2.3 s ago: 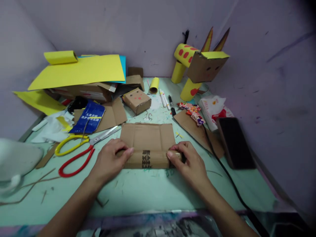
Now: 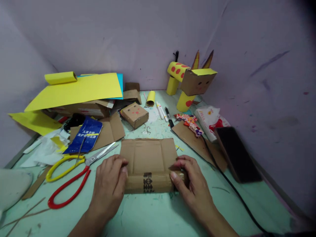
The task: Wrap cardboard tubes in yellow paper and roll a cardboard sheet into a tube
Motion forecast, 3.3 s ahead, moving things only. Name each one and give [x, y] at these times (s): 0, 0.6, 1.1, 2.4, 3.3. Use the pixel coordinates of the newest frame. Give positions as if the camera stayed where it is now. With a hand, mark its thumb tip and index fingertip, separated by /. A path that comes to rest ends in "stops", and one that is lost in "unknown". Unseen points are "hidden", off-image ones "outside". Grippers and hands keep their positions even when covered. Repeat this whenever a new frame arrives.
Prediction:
creased brown cardboard sheet with black print: [150, 166] [151, 168] [151, 173] [144, 182] [143, 179]
left hand: [124, 169]/[128, 166] [123, 170]/[117, 155] [114, 170]/[114, 171] [122, 166]/[116, 152] [110, 232]/[118, 192]
right hand: [174, 172]/[174, 167] [174, 189]/[175, 160] [180, 192]/[177, 171] [169, 164]/[172, 136] [184, 203]/[172, 198]

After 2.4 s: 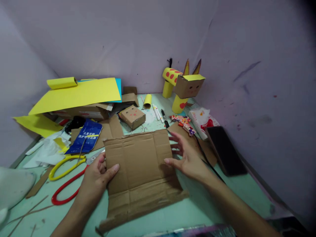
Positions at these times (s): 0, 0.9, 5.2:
creased brown cardboard sheet with black print: [142, 176] [141, 175] [144, 162]
left hand: [122, 163]/[116, 151] [111, 223]/[118, 186] [125, 173]/[124, 201]
right hand: [164, 160]/[167, 135] [178, 194]/[167, 190] [166, 165]/[166, 170]

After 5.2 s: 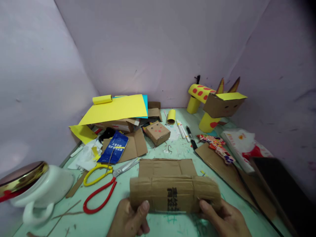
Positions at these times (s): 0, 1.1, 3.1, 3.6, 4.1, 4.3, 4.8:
creased brown cardboard sheet with black print: [170, 188] [168, 186] hidden [164, 189] [163, 186] [165, 184] [168, 183]
left hand: [152, 198]/[148, 232] [149, 199]/[147, 209] unknown

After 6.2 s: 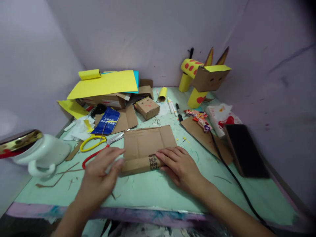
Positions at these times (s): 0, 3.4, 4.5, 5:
creased brown cardboard sheet with black print: [147, 149] [154, 152] [155, 160] [152, 159]
left hand: [123, 158]/[126, 150] [125, 159]/[112, 159] unknown
right hand: [162, 165]/[155, 155] [183, 153]/[185, 146] [182, 153]/[185, 153] [181, 159]/[185, 152]

